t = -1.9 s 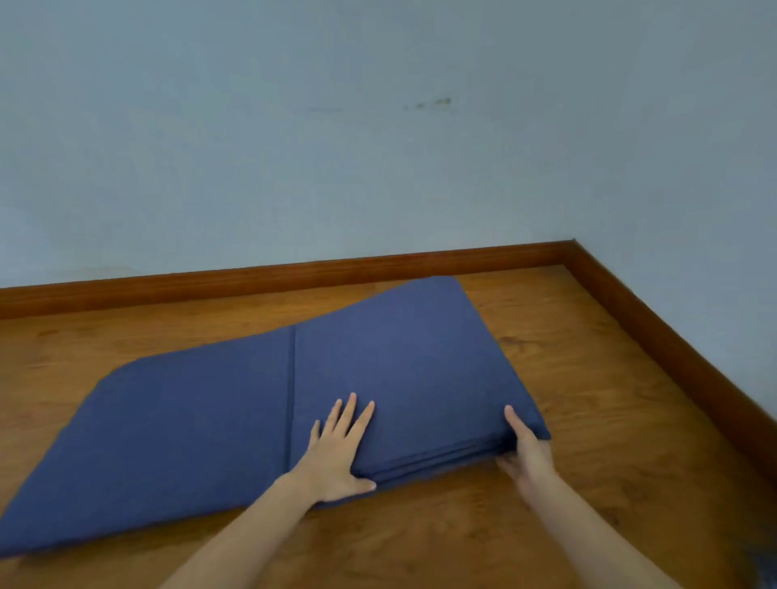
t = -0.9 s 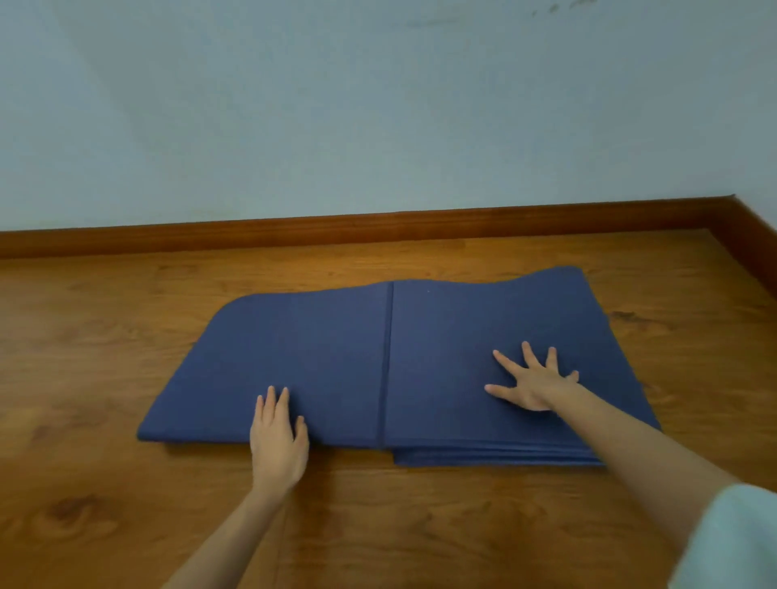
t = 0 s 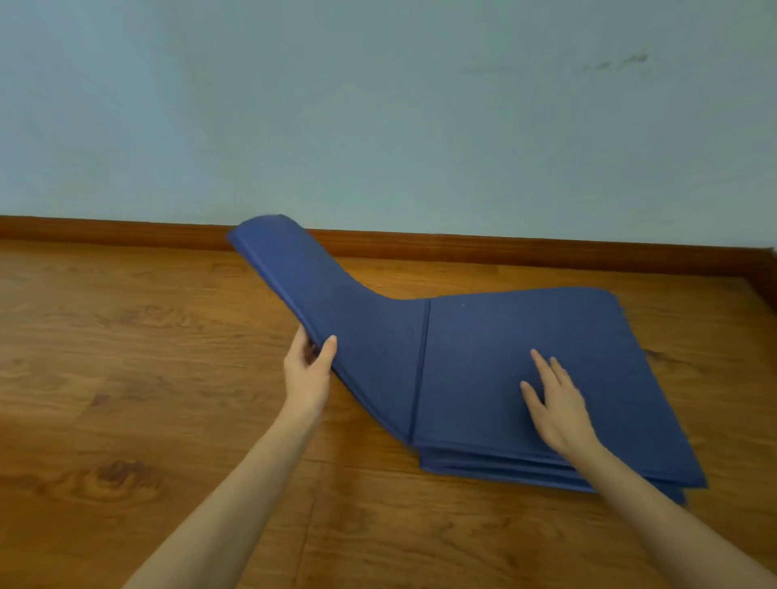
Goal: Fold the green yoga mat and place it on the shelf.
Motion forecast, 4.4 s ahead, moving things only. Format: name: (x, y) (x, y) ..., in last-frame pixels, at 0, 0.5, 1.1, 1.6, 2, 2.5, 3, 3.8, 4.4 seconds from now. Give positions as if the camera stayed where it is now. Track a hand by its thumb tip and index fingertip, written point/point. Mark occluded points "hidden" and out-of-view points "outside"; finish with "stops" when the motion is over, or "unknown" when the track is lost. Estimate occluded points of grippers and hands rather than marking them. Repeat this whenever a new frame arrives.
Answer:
blue folding yoga mat: (474, 370) (539, 367) (547, 378) (528, 388) (536, 384) (535, 378) (531, 377) (555, 351) (543, 368)
left hand: (335, 337)/(326, 314) (527, 423)/(534, 369) (483, 383)/(459, 349) (488, 396)/(465, 377) (503, 391)/(475, 352) (485, 529)/(488, 428) (473, 510)/(488, 425) (504, 325)/(508, 253) (501, 357)/(494, 232)
right hand: (523, 381)/(534, 350) (650, 316)/(664, 312) (665, 386)/(685, 360) (570, 386)/(575, 362) (578, 380)/(571, 357) (541, 524)/(528, 440) (548, 516)/(528, 435) (572, 349)/(563, 260) (541, 370)/(539, 259)

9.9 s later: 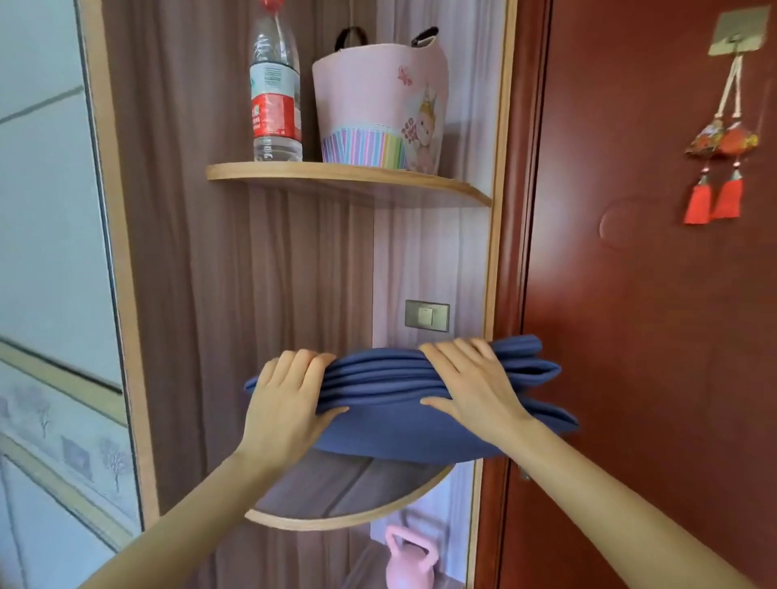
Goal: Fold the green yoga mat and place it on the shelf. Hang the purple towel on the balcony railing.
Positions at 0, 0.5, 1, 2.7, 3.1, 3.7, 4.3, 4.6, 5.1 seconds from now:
blue folding yoga mat: (395, 404) (410, 374) (410, 405) (402, 433) hidden hidden hidden hidden hidden
left hand: (343, 405)/(329, 364) (400, 438)/(399, 381) (420, 437)/(419, 416) unknown
right hand: (421, 406)/(424, 349) (460, 405)/(455, 358) (453, 432)/(442, 398) outside outside unknown

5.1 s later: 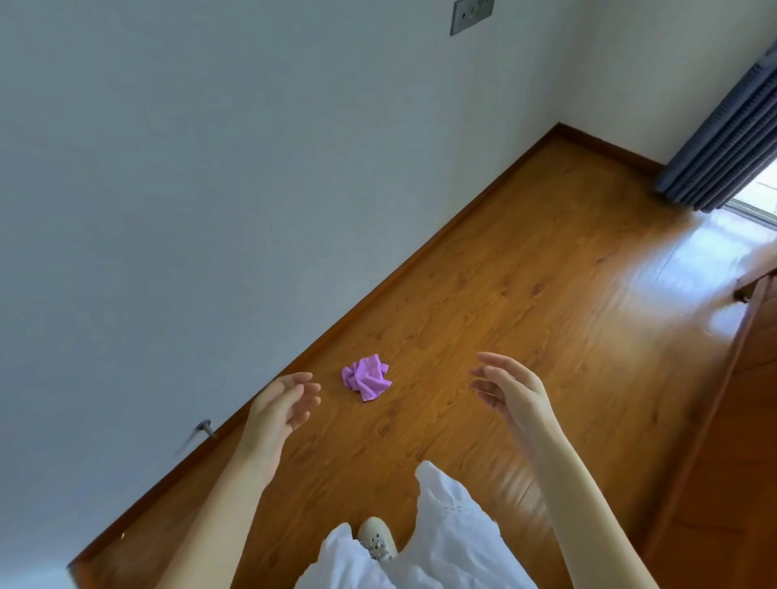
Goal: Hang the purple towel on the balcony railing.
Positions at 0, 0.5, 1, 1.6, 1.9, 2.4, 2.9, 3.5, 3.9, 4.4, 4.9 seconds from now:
purple towel: (367, 376) (367, 376) (367, 376) (367, 376) (367, 375) (373, 366) (405, 292) (499, 172) (675, 151) outside outside
left hand: (303, 383)/(315, 377) (353, 309)/(358, 306) (356, 332)/(362, 329) (348, 379)/(353, 380) (362, 381)/(359, 391) (364, 380)/(363, 380) (379, 320)/(381, 324) (477, 115)/(487, 113) (618, 106)/(633, 103) (768, 47)/outside outside
right hand: (485, 367)/(472, 357) (453, 288)/(442, 283) (422, 326)/(415, 323) (390, 382)/(390, 384) (393, 380)/(397, 385) (395, 369)/(393, 374) (413, 285)/(413, 286) (541, 120)/(536, 117) (728, 78)/(722, 76) outside outside

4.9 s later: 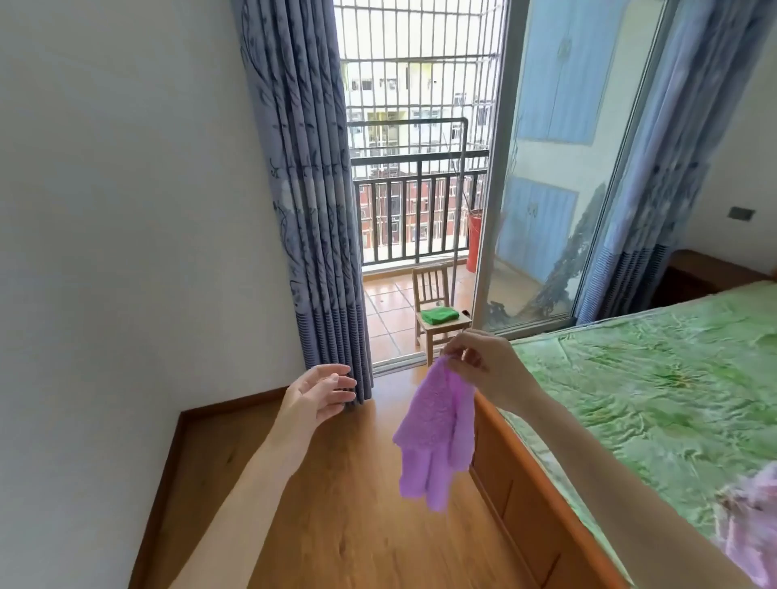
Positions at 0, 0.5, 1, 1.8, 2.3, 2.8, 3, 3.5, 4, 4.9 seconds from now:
purple towel: (436, 431) (457, 318) (434, 272) (413, 228) (409, 195) (401, 171) (397, 157) (385, 148) (373, 129) (374, 142)
left hand: (340, 373)/(351, 369) (368, 267)/(379, 266) (359, 227)/(372, 229) (380, 189)/(391, 191) (387, 159)/(397, 162) (388, 136)/(390, 136) (393, 129)/(393, 130) (375, 130)/(376, 130) (374, 96)/(376, 98) (360, 109)/(361, 109)
right hand: (453, 361)/(443, 359) (464, 262)/(458, 260) (438, 227)/(437, 222) (415, 191)/(413, 189) (410, 163)/(406, 163) (398, 140)/(396, 141) (391, 129)/(390, 130) (384, 118)/(384, 118) (387, 120)/(388, 124) (387, 108)/(388, 106)

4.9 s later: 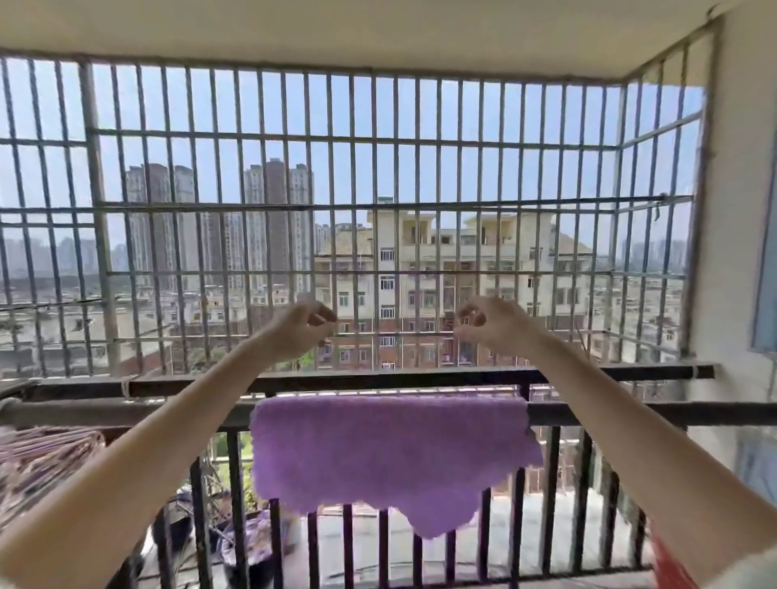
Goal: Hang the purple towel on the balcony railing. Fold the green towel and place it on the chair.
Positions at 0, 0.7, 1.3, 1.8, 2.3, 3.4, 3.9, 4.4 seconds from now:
left hand: (332, 329)/(337, 327) (302, 373)/(315, 375) outside outside unknown
right hand: (448, 331)/(455, 316) (463, 382)/(453, 377) outside outside unknown

